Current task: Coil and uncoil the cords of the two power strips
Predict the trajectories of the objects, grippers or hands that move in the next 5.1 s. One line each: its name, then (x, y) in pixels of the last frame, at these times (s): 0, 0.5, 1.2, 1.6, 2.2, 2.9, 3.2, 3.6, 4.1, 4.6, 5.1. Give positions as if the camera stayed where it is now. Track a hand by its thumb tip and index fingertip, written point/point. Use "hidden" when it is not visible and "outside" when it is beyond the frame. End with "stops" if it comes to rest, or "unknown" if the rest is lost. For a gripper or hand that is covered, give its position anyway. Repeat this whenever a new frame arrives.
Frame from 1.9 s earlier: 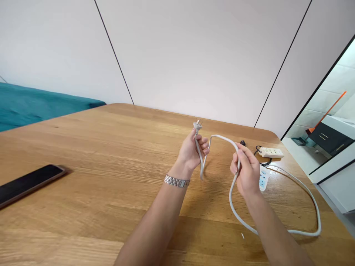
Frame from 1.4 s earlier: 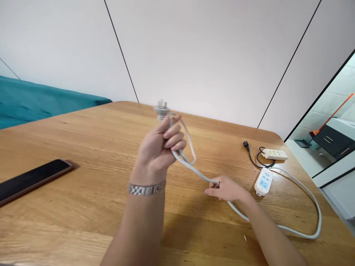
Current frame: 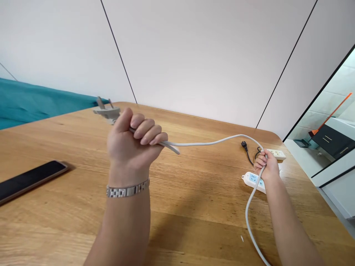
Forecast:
white power strip with blue sockets and grey cord: (256, 182) (256, 182) (269, 186) (255, 180) (260, 183) (273, 187) (266, 184) (258, 186) (262, 183) (290, 227) (294, 225)
left hand: (134, 109)/(133, 128) (174, 115)/(177, 130) (228, 137)/(225, 153) (232, 146)/(218, 155) (44, 128)/(94, 147) (203, 125)/(186, 144) (227, 136)/(214, 152) (197, 116)/(186, 136) (65, 97)/(65, 134) (216, 143)/(199, 152) (155, 105)/(148, 132)
right hand: (261, 145)/(264, 154) (260, 143)/(256, 147) unknown

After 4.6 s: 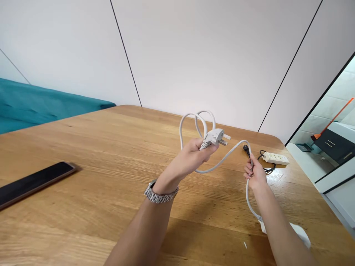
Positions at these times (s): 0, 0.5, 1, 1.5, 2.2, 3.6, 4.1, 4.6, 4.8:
white power strip with blue sockets and grey cord: (294, 233) (298, 231) (283, 216) (284, 212) (228, 169) (248, 178) (219, 180) (222, 182) (228, 185)
left hand: (220, 147)/(203, 155) (163, 111)/(155, 136) (26, 135)/(81, 147) unknown
right hand: (249, 151)/(249, 161) (246, 152)/(246, 160) (224, 181)/(224, 180) (230, 164)/(236, 179) (246, 155)/(242, 168) (242, 184)/(240, 178) (211, 185)/(209, 174) (219, 176)/(213, 168) (220, 179)/(218, 175)

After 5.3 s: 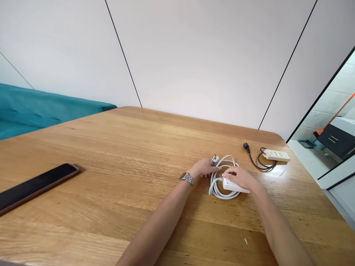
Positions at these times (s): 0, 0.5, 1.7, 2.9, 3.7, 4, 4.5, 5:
white power strip with blue sockets and grey cord: (235, 184) (230, 182) (233, 177) (270, 193) (300, 203) stops
left hand: (223, 170)/(211, 174) (219, 180)/(220, 174) (215, 185)/(221, 169) (209, 169)/(211, 170) (209, 169)/(210, 172) (210, 171)/(206, 178) (211, 174)/(205, 181) (211, 175)/(205, 181)
right hand: (223, 175)/(222, 178) (224, 173)/(223, 175) (235, 195)/(229, 169) (249, 202)/(241, 193) (226, 214)/(235, 226) (228, 211)/(245, 221) (227, 205)/(242, 214) (226, 191)/(234, 201)

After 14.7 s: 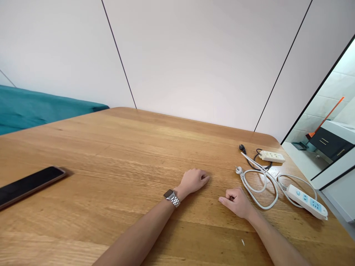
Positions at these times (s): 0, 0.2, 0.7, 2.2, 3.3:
white power strip with blue sockets and grey cord: (307, 202) (307, 202) (307, 202) (307, 203) (320, 207)
cream power strip with black cord: (272, 157) (272, 157) (272, 157) (273, 157) (246, 168)
left hand: (207, 177)/(201, 184) (207, 177)/(201, 184) (207, 177)/(201, 184) (208, 178)/(204, 186) (206, 42)/(206, 64)
right hand: (220, 199)/(232, 204) (220, 199)/(232, 204) (219, 199)/(232, 204) (235, 156)/(242, 154) (233, 165)/(225, 162)

